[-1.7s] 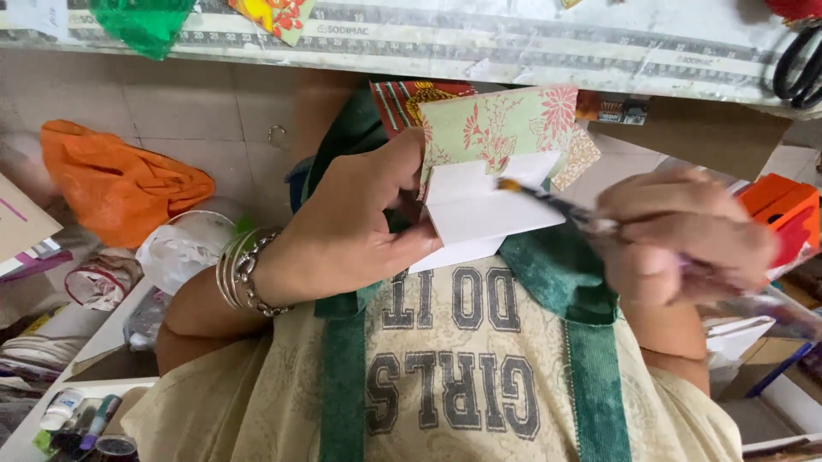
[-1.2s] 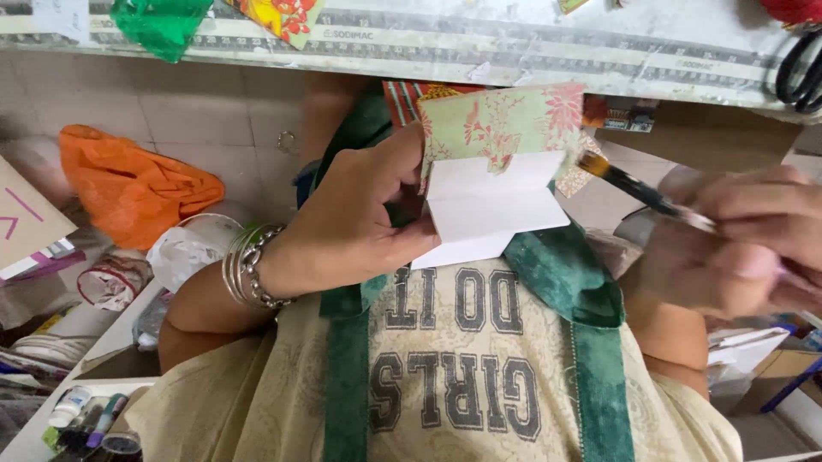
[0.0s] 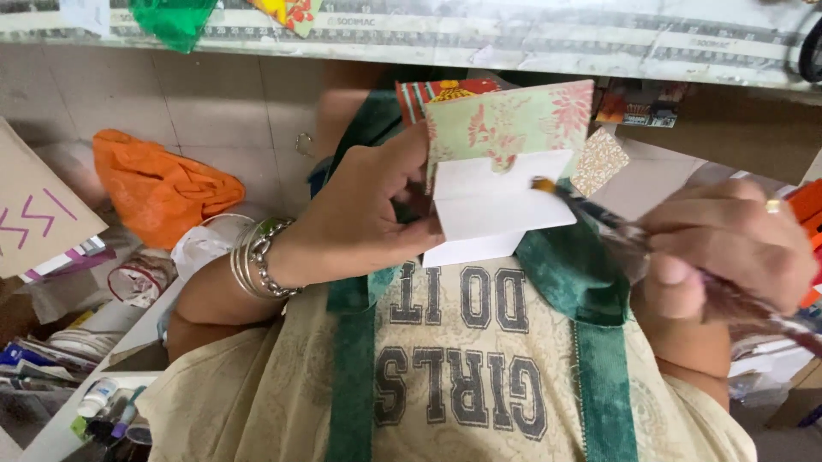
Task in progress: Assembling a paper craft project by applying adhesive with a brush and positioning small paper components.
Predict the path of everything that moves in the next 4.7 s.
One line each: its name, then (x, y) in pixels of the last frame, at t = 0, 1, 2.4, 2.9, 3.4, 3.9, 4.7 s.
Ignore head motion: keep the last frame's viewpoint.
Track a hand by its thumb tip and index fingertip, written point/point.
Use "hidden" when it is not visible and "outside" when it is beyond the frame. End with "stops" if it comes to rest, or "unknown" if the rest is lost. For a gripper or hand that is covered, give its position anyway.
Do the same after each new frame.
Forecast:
paint-stained flat paintbrush: (661, 254) (623, 195) (724, 395) (684, 353) (664, 349) (740, 352) outside
left hand: (468, 221)/(483, 137) (463, 203)/(469, 126) (555, 176)/(561, 108) (486, 105)/(585, 83) (513, 106)/(583, 73) (490, 170)/(575, 74) (548, 134)/(570, 109)
right hand: (665, 258)/(654, 251) (615, 185)/(604, 195) (704, 375)/(765, 395) (643, 303)/(668, 286) (624, 299)/(643, 296) (676, 303)/(717, 305) (800, 240)/outside

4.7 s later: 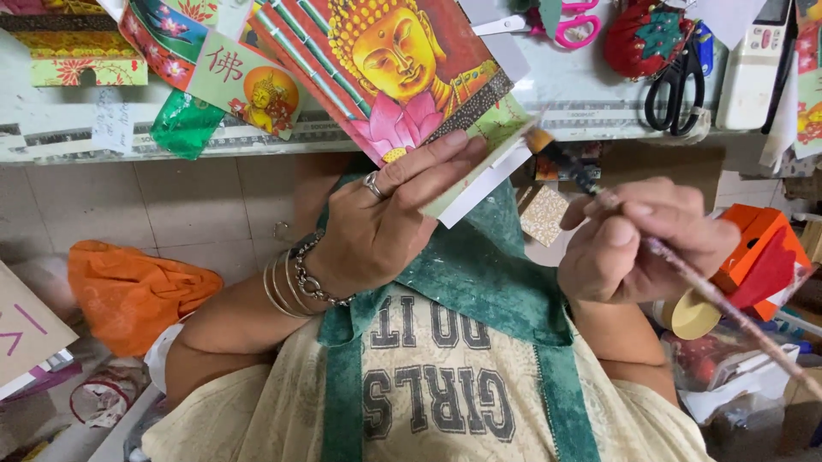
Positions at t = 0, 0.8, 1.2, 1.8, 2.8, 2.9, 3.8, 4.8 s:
paint-stained flat paintbrush: (655, 246) (653, 233) (667, 189) (569, 231) (625, 215) (613, 204) (611, 201) hidden
left hand: (464, 178)/(465, 158) (458, 197)/(435, 140) (451, 210)/(429, 134) (458, 210)/(447, 145) (454, 217)/(451, 142) (452, 218)/(448, 146) (453, 230)/(451, 172) (431, 267)/(422, 200)
right hand: (624, 219)/(648, 223) (623, 218)/(632, 220) (664, 184)/(681, 195) (527, 221)/(524, 225) (625, 204)/(625, 214) (606, 200)/(600, 203) (621, 190)/(620, 212) (693, 196)/(659, 193)

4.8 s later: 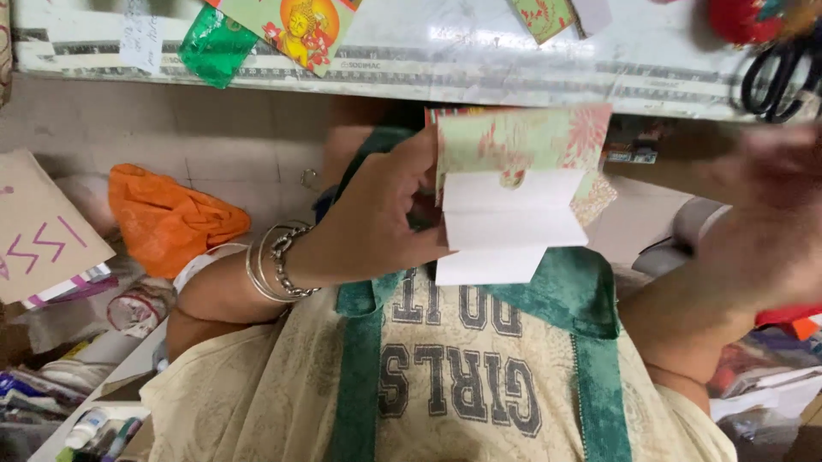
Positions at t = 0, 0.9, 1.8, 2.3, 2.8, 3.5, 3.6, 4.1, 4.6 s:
paint-stained flat paintbrush: hidden (624, 170) (628, 174) (630, 172) (664, 169) (654, 188) stops
left hand: (474, 236)/(476, 158) (468, 234)/(483, 175) (433, 173)/(501, 164) (435, 166)/(503, 192) (422, 163)/(493, 197) (480, 204)/(487, 153) (479, 204)/(485, 154) (474, 204)/(491, 177) (470, 208)/(488, 178)
right hand: (812, 193)/(761, 185) (573, 188)/(609, 163) (608, 195)/(609, 174) (612, 208)/(615, 189) (603, 194)/(652, 147) (558, 204)/(638, 176) (557, 202)/(638, 175) (551, 202)/(634, 176) (551, 206)/(639, 176)

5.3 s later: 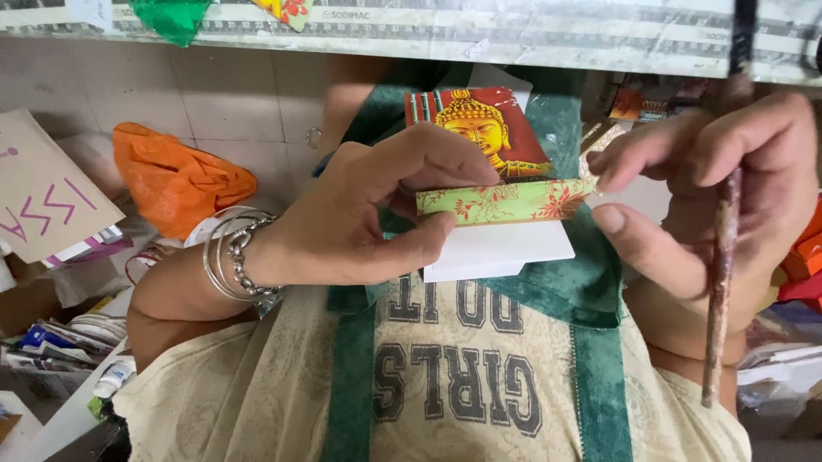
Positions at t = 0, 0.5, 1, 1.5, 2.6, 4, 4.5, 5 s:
paint-stained flat paintbrush: (730, 186) (736, 235) (721, 214) (730, 205) (752, 192) (764, 249) (812, 248) outside
left hand: (450, 222)/(482, 182) (424, 240)/(452, 207) (416, 228)/(430, 224) (424, 226)/(441, 219) (430, 290)/(461, 151) (410, 233)/(421, 220) (398, 224)/(404, 208) (416, 207)/(415, 197)
right hand: (598, 206)/(705, 171) (592, 229)/(664, 267) (574, 227)/(657, 259) (578, 236)/(672, 269) (759, 270)/(655, 217) (674, 288)/(671, 270) unknown

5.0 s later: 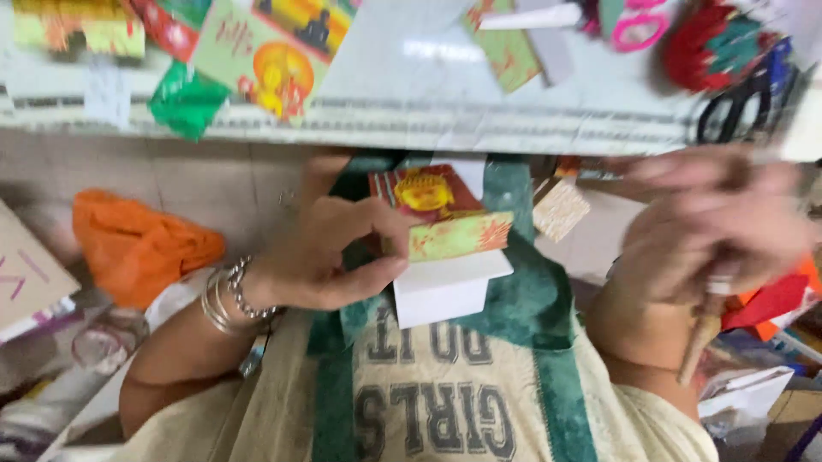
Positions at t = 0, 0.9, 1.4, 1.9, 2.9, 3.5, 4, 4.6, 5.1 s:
paint-stained flat paintbrush: (719, 276) (603, 171) (515, 265) (511, 275) (634, 261) (551, 300) (556, 317) (491, 327) (517, 332)
left hand: (399, 265)/(397, 257) (381, 248)/(384, 242) (375, 253)/(379, 239) (383, 255)/(388, 243) (376, 256)/(396, 251) (363, 258)/(390, 227) (352, 257)/(402, 233) (344, 256)/(402, 211) (346, 254)/(405, 228)
right hand: (672, 285)/(659, 225) (622, 303)/(558, 230) (537, 276)/(520, 263) (476, 283)/(468, 274) (595, 215)/(628, 245) (538, 331)/(539, 309) (554, 342)/(546, 313) (480, 346)/(473, 316) (481, 323)/(479, 331)

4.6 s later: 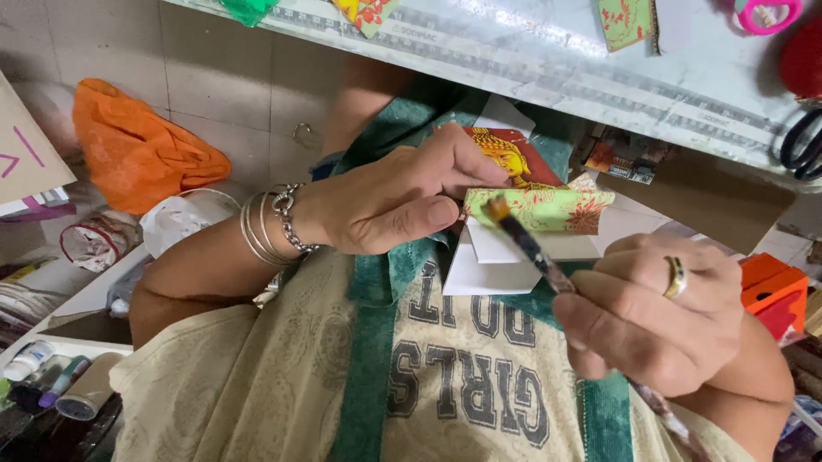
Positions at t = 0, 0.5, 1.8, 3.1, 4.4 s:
paint-stained flat paintbrush: (591, 321) (610, 330) (682, 322) (703, 328) (697, 258)
left hand: (444, 208)/(498, 170) (451, 206)/(494, 190) (474, 200)/(530, 194) (471, 202)/(515, 199) (472, 210)/(515, 204)
right hand: (577, 338)/(566, 303) (567, 311)/(560, 319) (659, 313)/(634, 323) (688, 306)/(660, 332) (658, 255)/(657, 246)

